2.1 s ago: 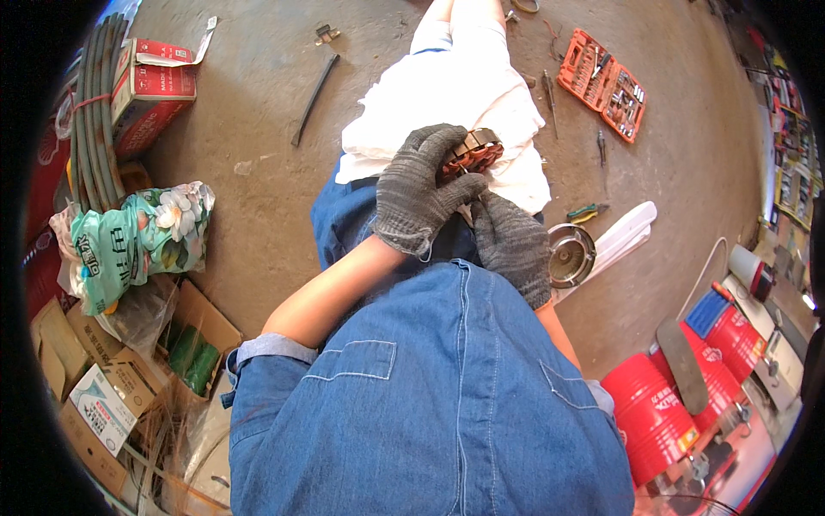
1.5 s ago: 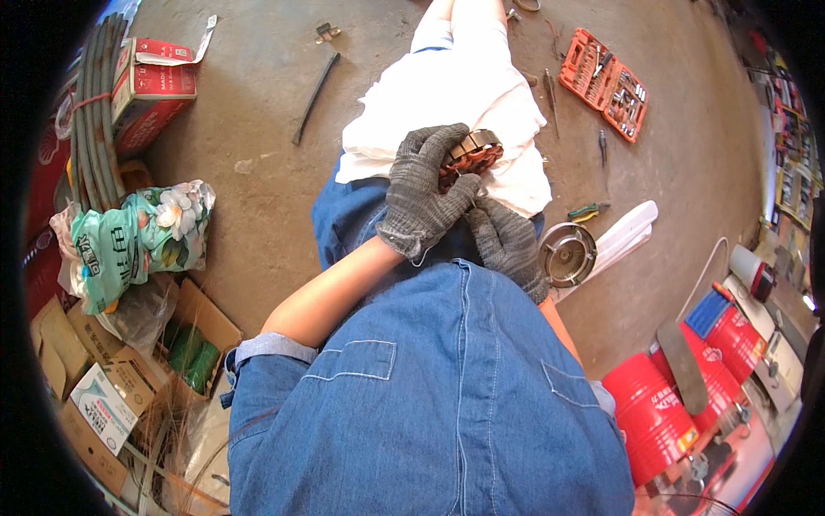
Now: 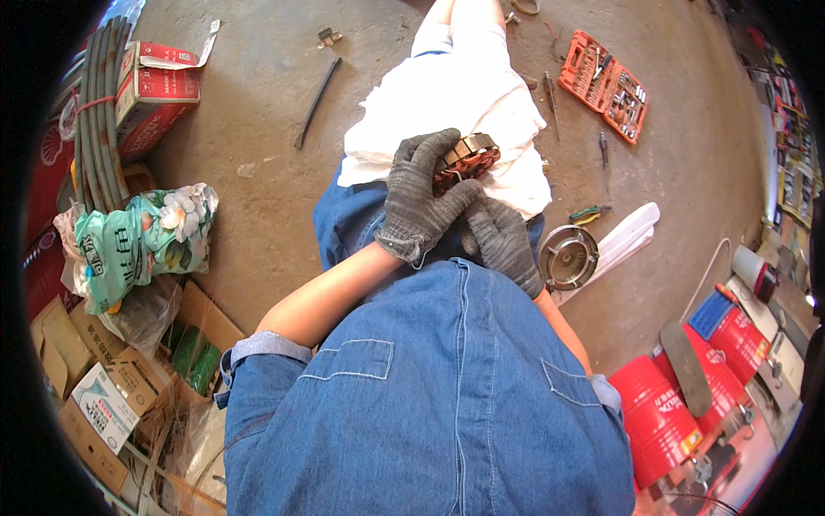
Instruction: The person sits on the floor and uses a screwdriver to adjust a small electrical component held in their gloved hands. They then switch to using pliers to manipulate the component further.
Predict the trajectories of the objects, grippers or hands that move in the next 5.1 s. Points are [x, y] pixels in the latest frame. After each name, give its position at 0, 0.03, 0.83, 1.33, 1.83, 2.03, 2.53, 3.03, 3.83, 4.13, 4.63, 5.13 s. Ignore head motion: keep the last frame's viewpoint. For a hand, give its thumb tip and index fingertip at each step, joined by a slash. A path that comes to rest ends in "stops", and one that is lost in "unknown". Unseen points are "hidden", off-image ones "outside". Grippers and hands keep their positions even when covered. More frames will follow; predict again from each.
copper-wound motor stator with shaft: [467, 159] [466, 159] [472, 161] [472, 162] [472, 163] [467, 163] [492, 181] [502, 188] [475, 166] [474, 162] [477, 170] [499, 175]
thin screwdriver with green-yellow handle: [462, 182] [461, 182] [481, 205] [488, 199] [466, 186] [460, 176] [491, 202] [519, 226] [521, 217] [484, 198] [478, 177] [515, 181]
left hand: [473, 190]/[452, 135] [472, 190]/[451, 135] [482, 205]/[464, 145] [480, 204]/[465, 145] [482, 205]/[463, 142] [477, 199]/[448, 135] [502, 236]/[497, 171] [494, 227]/[498, 175] [470, 191]/[458, 150] [468, 186]/[452, 146] [482, 202]/[461, 152] [500, 213]/[484, 149]
right hand: [462, 217]/[456, 207] [463, 216]/[455, 209] [487, 223]/[471, 204] [483, 222]/[482, 206] [468, 209]/[461, 196] [470, 198]/[452, 194] [503, 230]/[485, 225] [518, 247]/[500, 243] [517, 253]/[512, 232] [499, 226]/[494, 204] [490, 211]/[490, 189] [542, 207]/[530, 184]

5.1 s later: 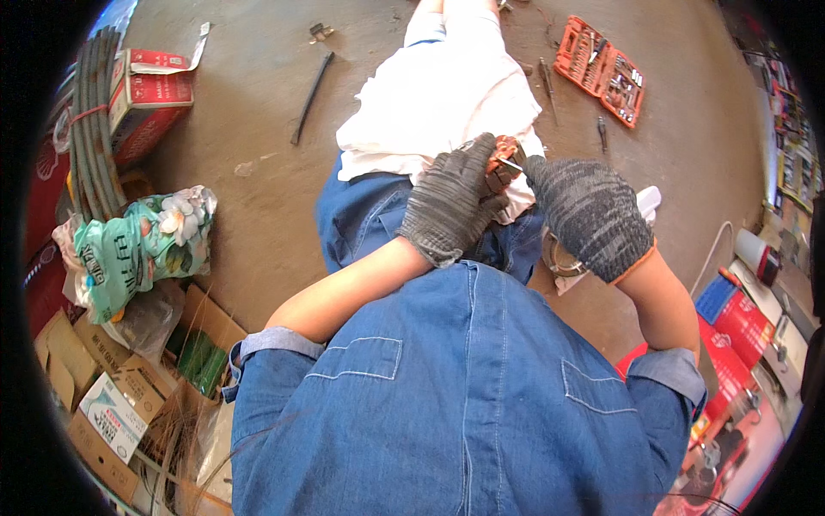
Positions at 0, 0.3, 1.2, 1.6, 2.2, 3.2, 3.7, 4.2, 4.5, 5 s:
copper-wound motor stator with shaft: [499, 161] [481, 152] [465, 141] [464, 144] [463, 143] [459, 138] stops
thin screwdriver with green-yellow handle: [516, 166] [544, 146] [474, 174] [473, 170] [471, 171] [461, 158] [479, 153] [471, 159] [469, 158] [463, 154]
left hand: [502, 200]/[483, 136] [486, 177]/[461, 139] [460, 161]/[447, 128] [477, 180]/[444, 126] [478, 181]/[444, 126] [476, 171]/[440, 132] [463, 165]/[438, 131] [453, 157]/[438, 127] [453, 158]/[437, 127] [453, 162]/[430, 129]
right hand: [544, 193]/[531, 169] [553, 178]/[547, 160] [489, 194]/[484, 178] [490, 197]/[485, 181] [489, 198]/[486, 182] [476, 191]/[479, 167] [487, 175]/[475, 167] [478, 183]/[476, 167] [476, 180]/[475, 166] [478, 182]/[474, 159]

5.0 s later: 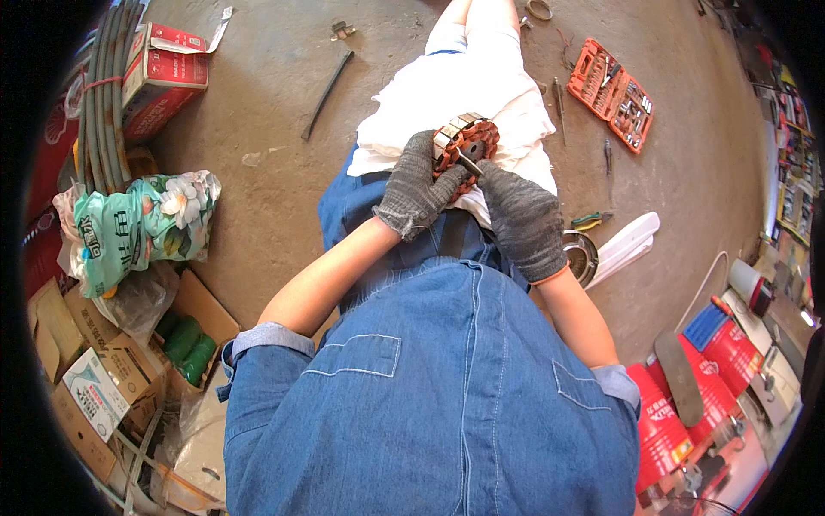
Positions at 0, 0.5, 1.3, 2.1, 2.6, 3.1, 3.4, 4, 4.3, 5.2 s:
thin screwdriver with green-yellow handle: [473, 165] [458, 154] [490, 165] [445, 143] [451, 152] [437, 135] [430, 128] [434, 114] [438, 106] [468, 150]
left hand: [462, 171]/[442, 138] [461, 166]/[439, 136] [464, 168]/[440, 134] [458, 160]/[430, 136] [455, 161]/[431, 135] [448, 152]/[429, 127] [447, 148]/[431, 123] [462, 170]/[437, 129] [463, 170]/[438, 130] [474, 173]/[450, 137]
right hand: [486, 194]/[484, 171] [476, 186]/[475, 156] [498, 204]/[491, 161] [466, 186]/[452, 150] [455, 180]/[452, 145] [452, 181]/[443, 144] [446, 185]/[438, 137] [458, 120]/[455, 119] [460, 85]/[465, 73] [473, 199]/[480, 159]

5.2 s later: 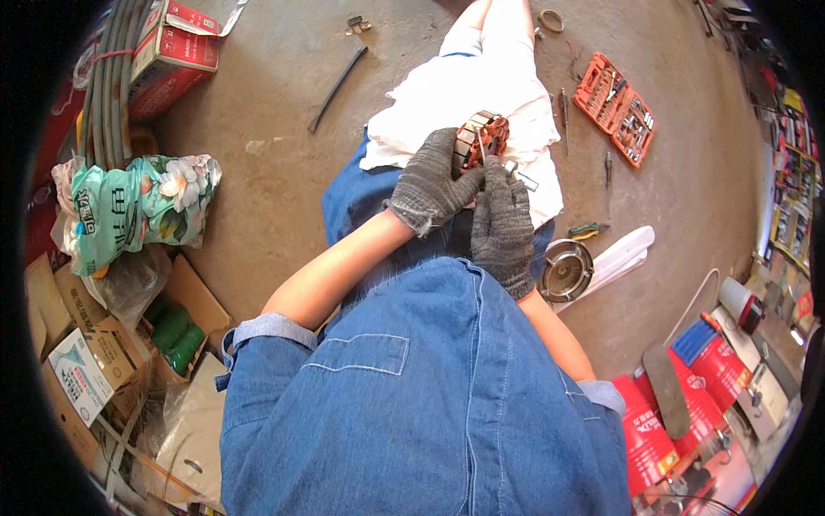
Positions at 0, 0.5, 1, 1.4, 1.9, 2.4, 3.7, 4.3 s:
copper-wound motor stator with shaft: [481, 142] [487, 155] [489, 161] [476, 162] [469, 165] [460, 166] [473, 169] [466, 163]
thin screwdriver with green-yellow handle: [482, 151] [512, 140] [523, 91] [496, 95] [488, 88] [496, 90] [504, 100] [501, 101]
left hand: [485, 174]/[463, 137] [486, 189]/[471, 145] [485, 194]/[474, 143] [468, 155]/[462, 134] [460, 159]/[456, 142] [444, 144]/[439, 135] [461, 181]/[457, 164] [452, 172]/[448, 156]
right hand: [483, 199]/[493, 160] [545, 173]/[521, 141] [500, 100]/[507, 88] [474, 108]/[488, 110] [471, 107]/[485, 104] [477, 107]/[490, 107] [486, 122]/[496, 121] [491, 119]/[496, 117]

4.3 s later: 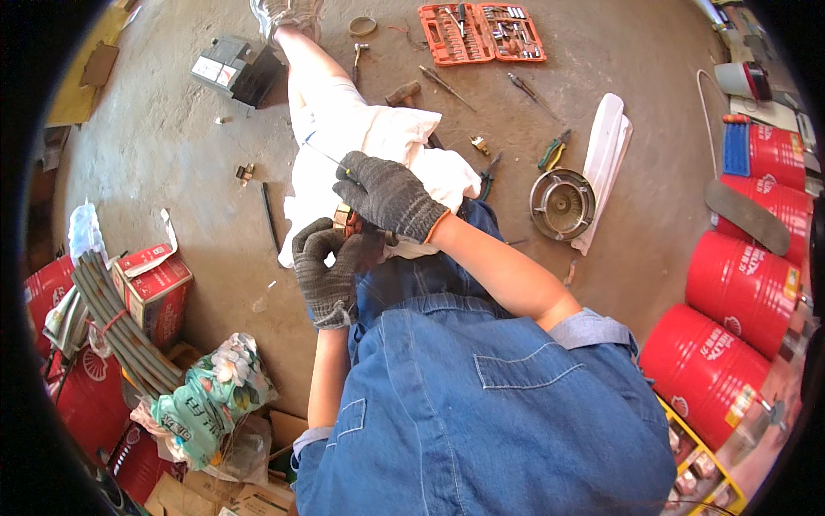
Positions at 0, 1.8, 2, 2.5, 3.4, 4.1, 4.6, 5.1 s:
needle-nose pliers with teal handles: [489, 177] [489, 177] [489, 177] [484, 179] [262, 385] [243, 385] [223, 405] [219, 398]
left hand: [355, 243]/[341, 236] [355, 247]/[331, 221] [357, 253]/[332, 225] [348, 240]/[331, 217] [355, 226]/[346, 210] [359, 225]/[329, 188] stops
right hand: [341, 184]/[347, 175] [472, 172]/[480, 174] [472, 168]/[477, 172] [505, 168]/[493, 169] [473, 241]/[450, 217] [436, 235]/[428, 217] [432, 248]/[415, 238] [417, 236]/[417, 234]

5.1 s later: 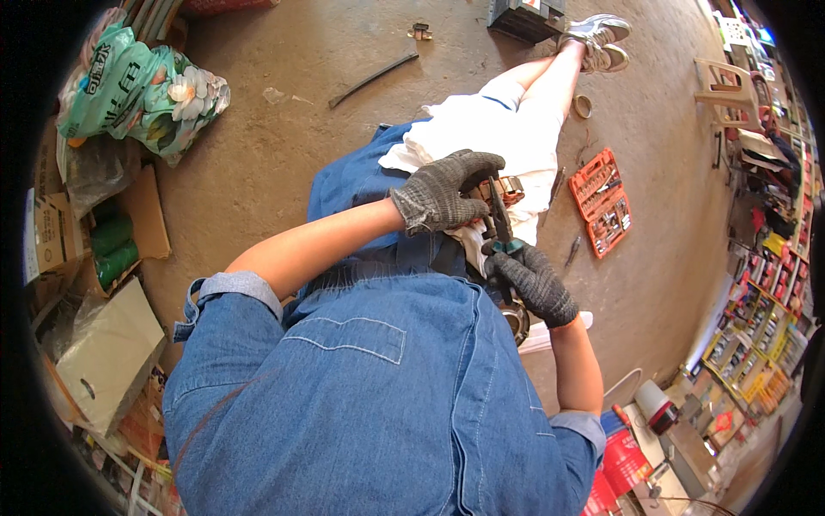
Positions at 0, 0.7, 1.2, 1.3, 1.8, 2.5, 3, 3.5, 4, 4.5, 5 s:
copper-wound motor stator with shaft: [492, 200] [491, 197] [486, 199] [486, 199] [488, 196] [470, 181] [466, 176] [466, 172] [459, 183] [475, 230] [495, 219]
needle-nose pliers with teal handles: [505, 240] [504, 257] [506, 263] [507, 261] [514, 258] [504, 244] [511, 234] [476, 242] [493, 275] [498, 316] [483, 303]
left hand: [486, 209]/[501, 165] [488, 210]/[495, 171] [483, 204]/[493, 168] [485, 206]/[493, 168] [486, 207]/[495, 169] [475, 156]/[464, 135] [455, 127]/[459, 128] [460, 133]/[454, 125] [445, 142]/[441, 138] [456, 242]/[470, 184] [481, 240]/[506, 172]
right hand: [495, 260]/[486, 254] [498, 274]/[475, 253] [496, 286]/[493, 272] [497, 286]/[495, 275] [501, 279]/[509, 265] [496, 279]/[495, 249] [503, 267]/[500, 239] [464, 278]/[468, 248] [464, 304]/[483, 269] [476, 363]/[480, 304] [486, 347]/[490, 307]

